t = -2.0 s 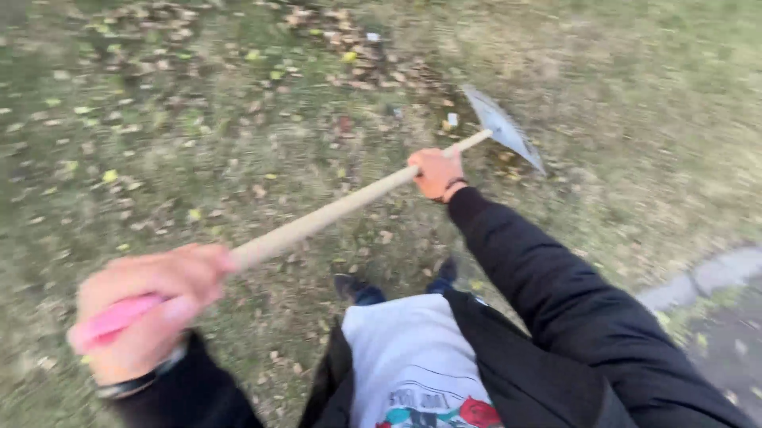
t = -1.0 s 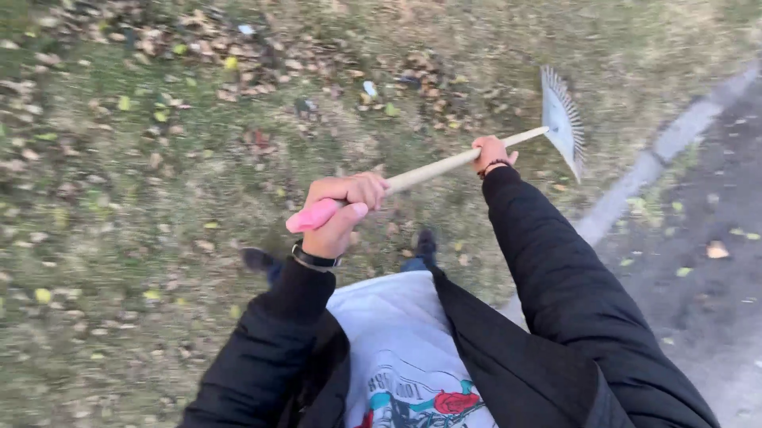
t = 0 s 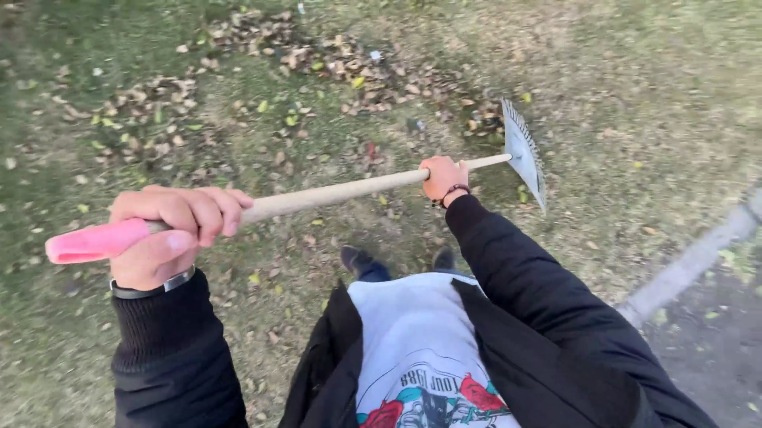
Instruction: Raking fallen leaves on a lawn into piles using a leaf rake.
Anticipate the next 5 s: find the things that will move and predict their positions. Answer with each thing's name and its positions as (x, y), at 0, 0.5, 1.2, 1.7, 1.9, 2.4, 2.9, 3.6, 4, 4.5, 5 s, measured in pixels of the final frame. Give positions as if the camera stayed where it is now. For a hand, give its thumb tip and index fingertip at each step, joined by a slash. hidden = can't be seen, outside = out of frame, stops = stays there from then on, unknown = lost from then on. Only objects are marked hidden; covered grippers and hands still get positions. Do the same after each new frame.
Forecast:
leaf rake with wooden handle and pink grip: (375, 184) (524, 170) (279, 113) (85, 122) (118, 129) (398, 177) (446, 234) (88, 330) (96, 397) (420, 403) (379, 404)
left hand: (193, 241)/(188, 250) (462, 188)/(451, 200) (102, 84)/(99, 102) outside outside (250, 188)/(253, 195) (357, 256)/(356, 260) outside outside outside outside
right hand: (428, 178)/(423, 185) (542, 175)/(539, 171) (347, 135)/(345, 127) (211, 137)/(210, 140) (246, 140)/(245, 145) (455, 184)/(449, 184) (472, 232)/(475, 227) (192, 282)/(195, 290) (204, 336)/(210, 339) (474, 351)/(471, 349) (423, 362)/(423, 350)

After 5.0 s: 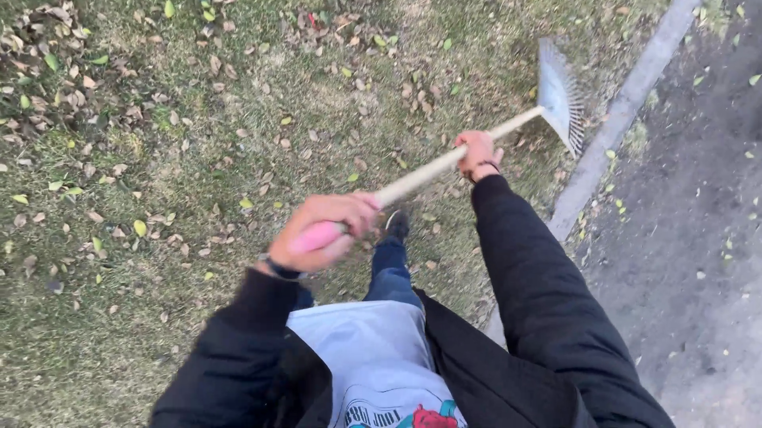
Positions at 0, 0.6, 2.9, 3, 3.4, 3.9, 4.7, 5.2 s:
leaf rake with wooden handle and pink grip: (438, 166) outside (97, 338) (162, 330) (370, 351) (252, 354) outside outside
left hand: (355, 237)/(356, 244) outside unknown
right hand: (461, 162)/(457, 148) (152, 257)/(147, 265) (163, 320)/(167, 316) (224, 316)/(228, 313) (434, 291)/(432, 290) (337, 294)/(336, 289) (14, 400)/(2, 403) (305, 390)/(299, 387)

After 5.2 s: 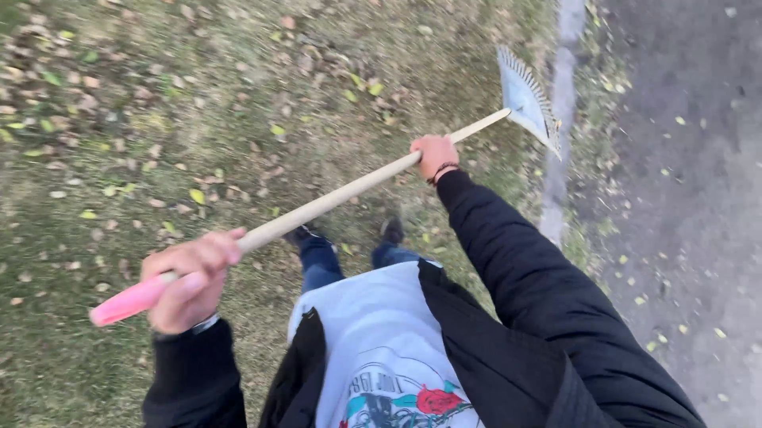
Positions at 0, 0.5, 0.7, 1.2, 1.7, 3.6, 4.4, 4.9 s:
leaf rake with wooden handle and pink grip: (375, 178) (405, 204) (320, 227) (66, 345) (239, 314) (170, 390) (298, 425) outside
left hand: (197, 286)/(201, 292) (310, 291)/(304, 306) (154, 355)/(154, 376) unknown
right hand: (421, 158)/(415, 158) (439, 182)/(436, 175) (372, 200)/(371, 190) (128, 301)/(128, 315) (306, 279)/(297, 279) (227, 381)/(219, 375) (359, 355)/(369, 355) outside

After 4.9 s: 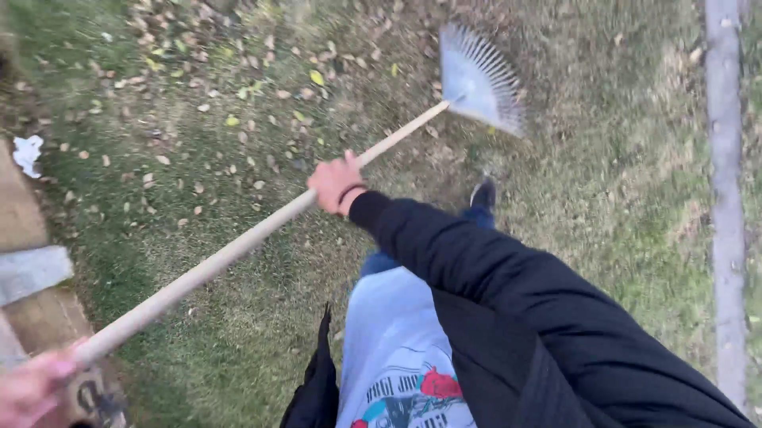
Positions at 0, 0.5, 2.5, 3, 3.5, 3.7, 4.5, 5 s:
leaf rake with wooden handle and pink grip: (274, 222) (299, 239) (351, 351) (631, 306) (560, 333) (453, 382) outside outside
right hand: (321, 195)/(318, 191) (354, 212)/(356, 219) (402, 338)/(393, 332) (645, 257)/(632, 253) (568, 281)/(568, 277) (486, 312)/(481, 313) outside outside

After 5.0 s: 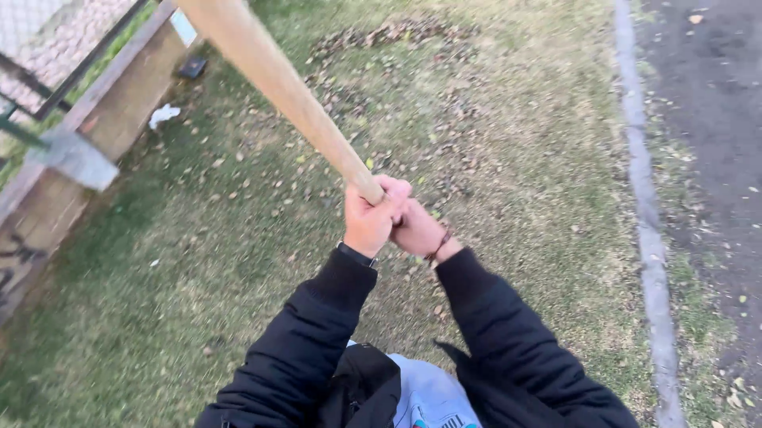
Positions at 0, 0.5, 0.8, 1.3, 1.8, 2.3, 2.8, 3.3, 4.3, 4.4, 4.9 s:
leaf rake with wooden handle and pink grip: (355, 172) (346, 139) (344, 84) (363, 24) (354, 19) (301, 5) outside outside outside outside outside
left hand: (403, 180)/(396, 204) (371, 97)/(374, 116) (358, 27)/(358, 48) outside outside outside outside outside outside outside outside
right hand: (388, 224)/(378, 216) (382, 218)/(377, 212) (370, 159)/(369, 160) (383, 100)/(379, 94) (389, 67)/(381, 61) (340, 42)/(341, 40) (318, 5)/(317, 2) outside outside outside (252, 2)/outside

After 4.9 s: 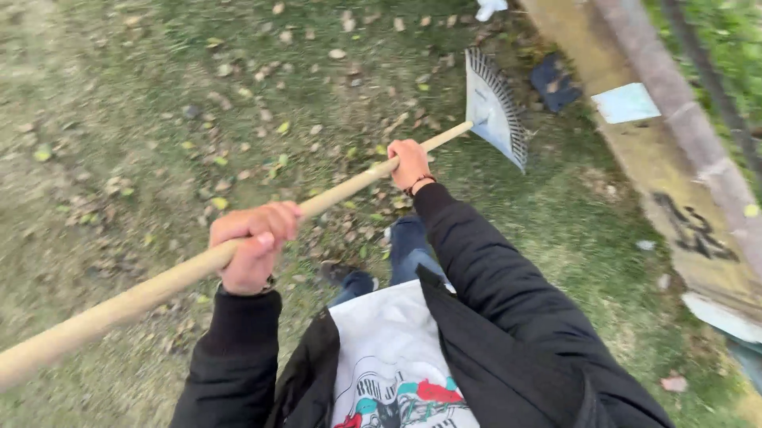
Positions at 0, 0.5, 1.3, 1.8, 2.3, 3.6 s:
leaf rake with wooden handle and pink grip: (333, 195) (221, 261) (274, 223) (260, 203) (338, 122) (306, 117)
left hand: (270, 241)/(266, 255) (4, 422)/(23, 424) (193, 317)/(204, 319) (121, 322)/(143, 332) (282, 138)/(293, 156) (247, 141)/(256, 149)
right hand: (397, 166)/(395, 159) (306, 214)/(300, 211) (309, 176)/(317, 183) (329, 150)/(323, 164) (408, 85)/(405, 77) (381, 82)/(371, 76)

